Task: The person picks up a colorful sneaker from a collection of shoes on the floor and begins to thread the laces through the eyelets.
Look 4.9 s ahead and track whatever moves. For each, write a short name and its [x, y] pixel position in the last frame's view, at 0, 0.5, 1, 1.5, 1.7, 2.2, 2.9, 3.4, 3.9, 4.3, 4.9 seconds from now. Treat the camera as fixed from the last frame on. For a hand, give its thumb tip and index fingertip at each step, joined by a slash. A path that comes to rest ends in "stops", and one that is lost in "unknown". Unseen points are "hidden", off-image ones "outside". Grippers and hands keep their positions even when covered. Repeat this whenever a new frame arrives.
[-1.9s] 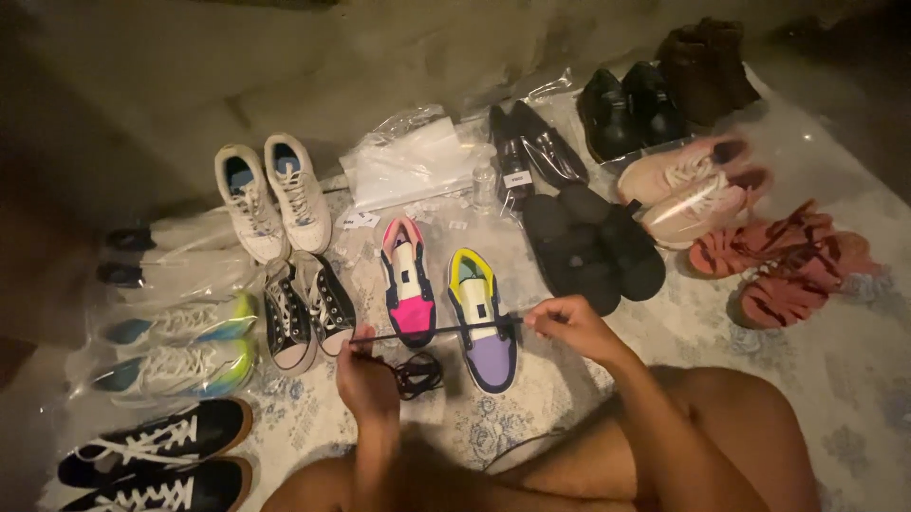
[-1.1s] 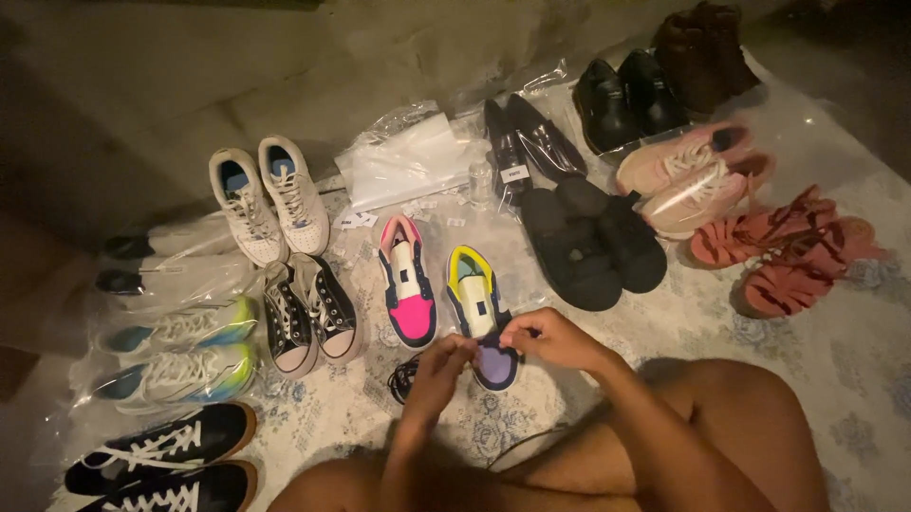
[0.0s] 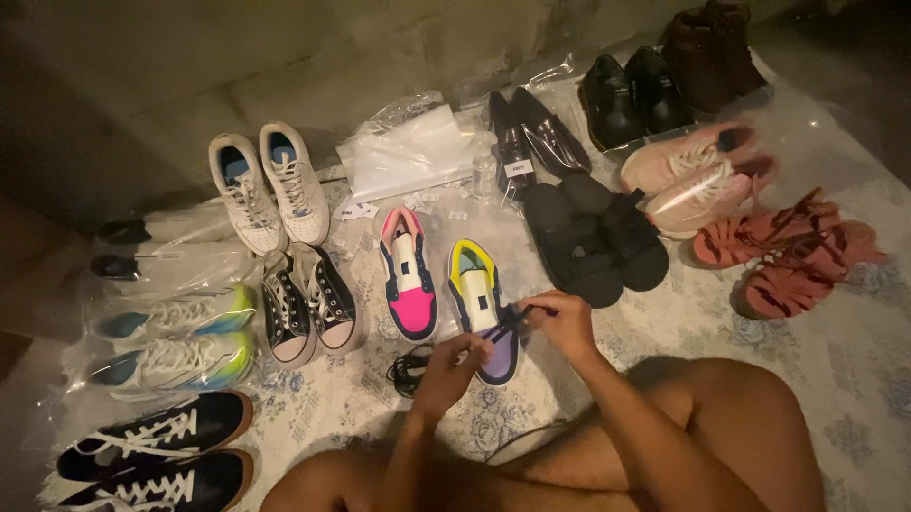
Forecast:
left hand: [485, 344]/[492, 360] [465, 361]/[464, 358] [483, 350]/[490, 356] [488, 347]/[489, 354] [474, 344]/[480, 347] [476, 351]/[478, 345] [484, 333]/[486, 339] [497, 336]/[498, 337] stops
right hand: [532, 314]/[523, 303] [520, 329]/[517, 315] [505, 340]/[496, 335] [501, 340]/[496, 334] [501, 346]/[504, 337] [509, 335]/[503, 325] [508, 337]/[517, 317] [506, 338]/[515, 334] [519, 335]/[516, 336] stops

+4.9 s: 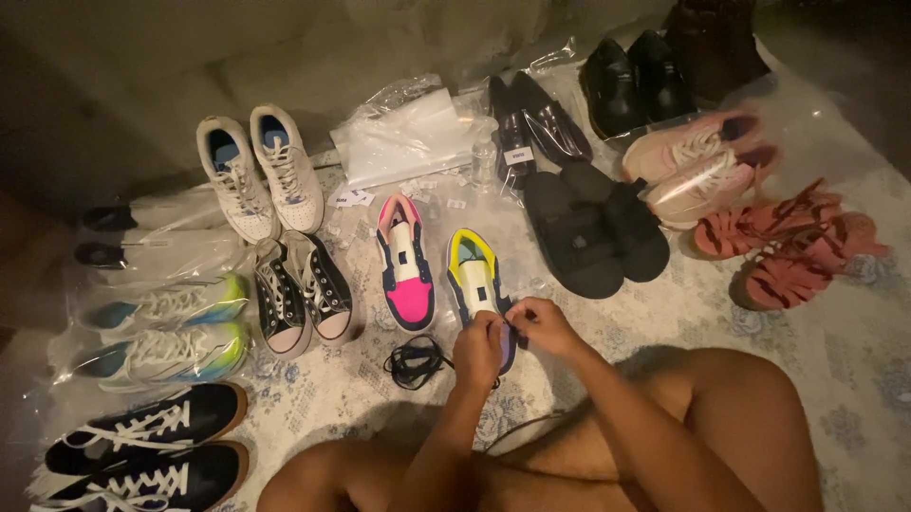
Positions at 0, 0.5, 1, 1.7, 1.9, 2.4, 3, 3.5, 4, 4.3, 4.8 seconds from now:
dark shoelace: [417, 361] [416, 362] [414, 362] [495, 319] [493, 320] [412, 358] [500, 315] [482, 325] [475, 329] [476, 328] [482, 321]
left hand: [497, 326]/[497, 325] [498, 329]/[497, 326] [484, 322]/[481, 324] [473, 331]/[473, 332] [490, 332]/[482, 324] [495, 318]/[498, 317] [483, 328]/[479, 324] [451, 342]/[446, 322] [466, 345]/[460, 340] [464, 339]/[461, 338] [465, 328]/[470, 318]
right hand: [513, 319]/[510, 319] [559, 285]/[553, 283] [610, 251]/[612, 246] [613, 252]/[609, 252] [541, 307]/[538, 298] [517, 321]/[517, 322] [584, 278]/[590, 287] [508, 322]/[498, 316] [483, 338]/[472, 321] [483, 346]/[473, 325] [495, 327]/[476, 306]

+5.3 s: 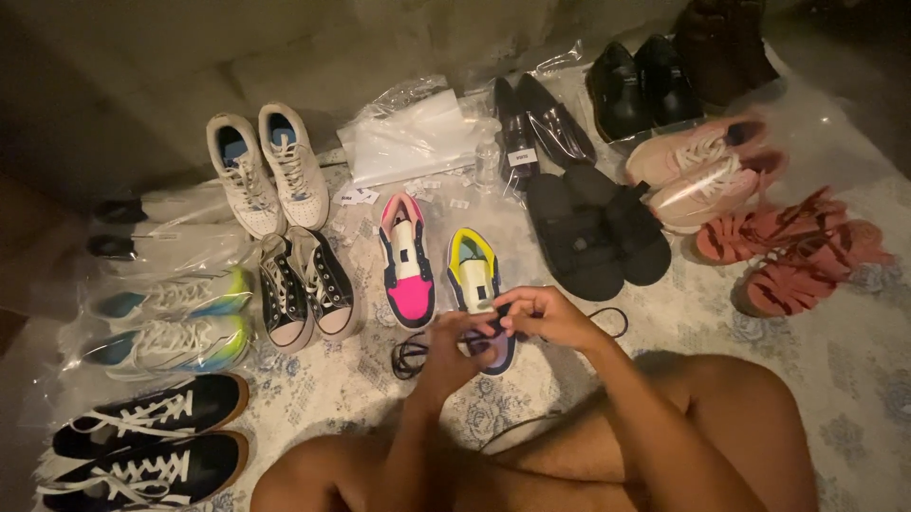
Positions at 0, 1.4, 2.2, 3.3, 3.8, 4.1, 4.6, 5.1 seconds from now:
dark shoelace: [494, 323] [516, 321] [523, 318] [540, 316] [572, 324] [577, 323] [575, 323] [569, 325]
left hand: [502, 354]/[496, 328] [465, 326]/[469, 328] [460, 320]/[462, 319] [433, 312]/[436, 313] [487, 331]/[484, 328] [474, 320]/[474, 331] [471, 320]/[456, 326] [458, 329]/[461, 333]
right hand: [505, 324]/[493, 306] [530, 311]/[526, 311] [542, 281]/[542, 270] [609, 292]/[617, 296] [475, 334]/[466, 316] [486, 332]/[480, 326] [489, 324]/[485, 325] [482, 331]/[478, 335]

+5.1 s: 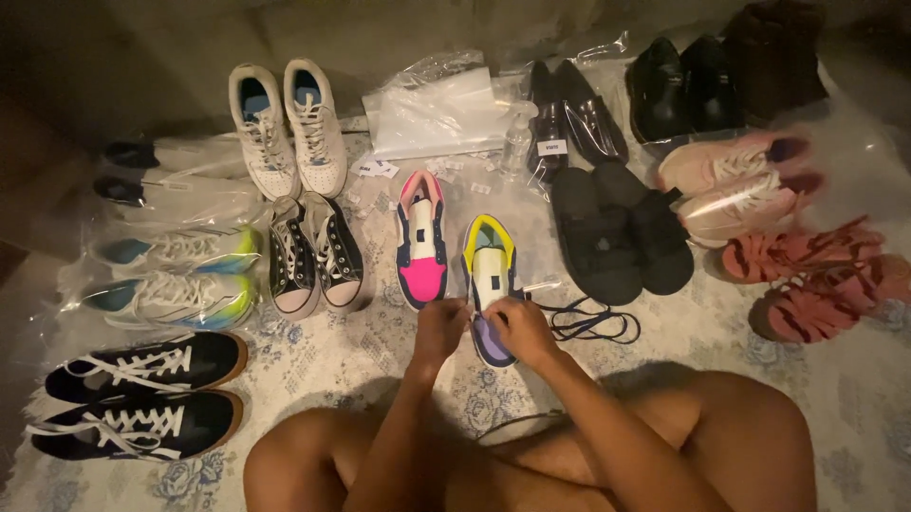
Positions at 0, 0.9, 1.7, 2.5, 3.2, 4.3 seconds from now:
dark shoelace: [584, 321] [581, 321] [577, 326] [567, 326] [566, 327] [501, 315]
left hand: [469, 313]/[471, 318] [461, 317]/[467, 320] [405, 319]/[403, 319] [387, 329]/[368, 311] [466, 318]/[467, 320] [461, 313]/[468, 304]
right hand: [494, 318]/[489, 321] [489, 316]/[483, 321] [488, 321]/[486, 324] [488, 321]/[487, 323] [491, 321]/[489, 322] [550, 303]/[528, 281]

